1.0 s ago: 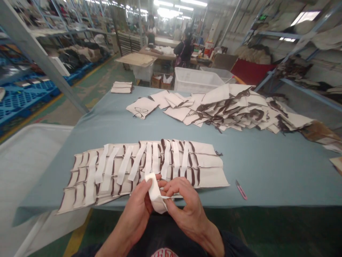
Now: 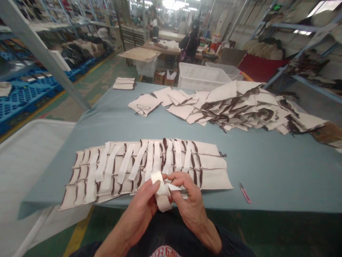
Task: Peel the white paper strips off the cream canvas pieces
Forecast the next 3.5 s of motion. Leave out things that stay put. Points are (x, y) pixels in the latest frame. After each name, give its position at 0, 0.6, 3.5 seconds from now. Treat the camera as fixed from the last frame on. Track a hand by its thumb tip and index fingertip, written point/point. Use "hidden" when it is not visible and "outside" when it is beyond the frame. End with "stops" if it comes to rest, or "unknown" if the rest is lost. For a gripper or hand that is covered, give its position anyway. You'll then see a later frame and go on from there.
bundle of white strips: (161, 191) (162, 190) (170, 201)
white paper strip: (175, 188) (168, 177) (185, 195)
left hand: (163, 180)/(166, 177) (162, 188)/(165, 176) (184, 218)/(176, 217)
right hand: (173, 187)/(171, 192) (171, 176)/(169, 179) (187, 191)/(188, 200)

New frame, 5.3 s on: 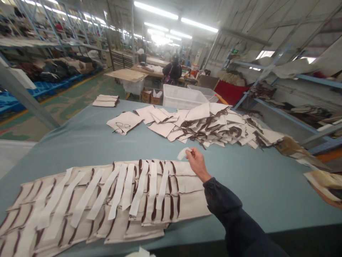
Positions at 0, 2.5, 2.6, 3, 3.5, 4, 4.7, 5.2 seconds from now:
bundle of white strips: hidden hidden hidden hidden (105, 250) outside outside outside
white paper strip: (183, 153) (177, 183) stops
white paper strip: hidden (193, 159) (189, 171) (188, 181) stops
right hand: (184, 151)/(185, 151) (194, 162)/(192, 163) (192, 175)/(190, 177) (190, 192)/(191, 194) outside/(123, 244) outside outside outside

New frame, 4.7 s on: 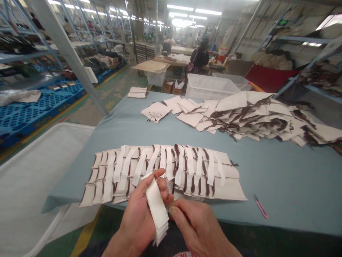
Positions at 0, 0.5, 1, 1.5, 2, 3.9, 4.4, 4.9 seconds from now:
bundle of white strips: (157, 210) (162, 202) (166, 208) (168, 212) (175, 225) hidden hidden (205, 194)
white paper strip: hidden hidden hidden hidden (184, 197) (244, 146) (229, 169) (230, 180)
left hand: (156, 176)/(162, 173) (156, 175)/(163, 169) (162, 180)/(172, 178) (170, 186)/(175, 188) (184, 196)/(191, 220) unknown
right hand: (172, 209)/(171, 224) (175, 207)/(172, 212) (176, 201)/(173, 209) (182, 211)/(184, 224) (195, 190)/(196, 197) (253, 137)/(250, 138) (237, 170)/(235, 171) (248, 185)/(243, 186)

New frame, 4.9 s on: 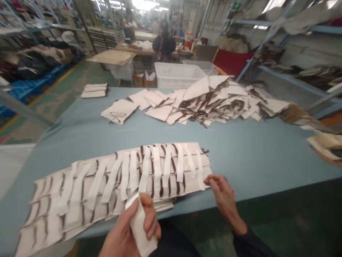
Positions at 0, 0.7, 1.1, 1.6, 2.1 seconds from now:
bundle of white strips: (141, 226) outside outside outside outside
left hand: (142, 201)/(147, 209) (85, 220)/(83, 221) (92, 223)/(95, 222) (111, 221)/(116, 232) (107, 233)/(122, 243)
right hand: (208, 179)/(206, 180) outside outside (122, 252)/outside (119, 250)/outside

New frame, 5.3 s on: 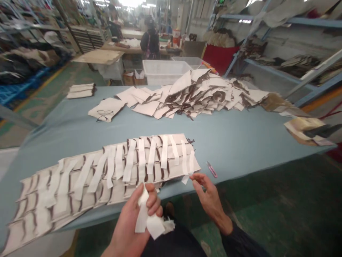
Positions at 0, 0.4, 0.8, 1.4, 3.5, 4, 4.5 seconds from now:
bundle of white strips: (151, 213) (124, 233) (114, 240) (120, 226) hidden hidden hidden
white paper strip: hidden hidden hidden hidden (210, 129) (201, 158) (204, 160)
left hand: (145, 186)/(149, 192) (128, 195)/(129, 200) unknown
right hand: (192, 181)/(191, 179) outside/(125, 244) outside/(117, 245) (131, 244)/(129, 238) (211, 126)/(211, 126) (204, 165)/(203, 164) (206, 165)/(205, 163)

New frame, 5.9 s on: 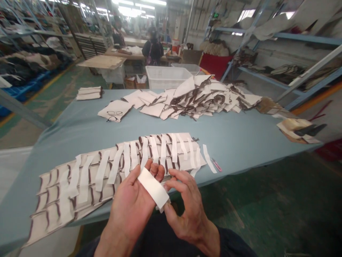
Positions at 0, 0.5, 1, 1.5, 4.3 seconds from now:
bundle of white strips: (153, 188) (158, 188) (174, 194) (179, 188) hidden
white paper strip: hidden hidden hidden (185, 181) (220, 149)
left hand: (141, 167)/(149, 162) (148, 170)/(155, 165) (173, 169)/(176, 171) (182, 169)/(184, 180) unknown
right hand: (170, 197)/(167, 186) (169, 194)/(164, 189) (177, 183)/(176, 187) (183, 182)/(184, 186) (226, 151)/(223, 154)

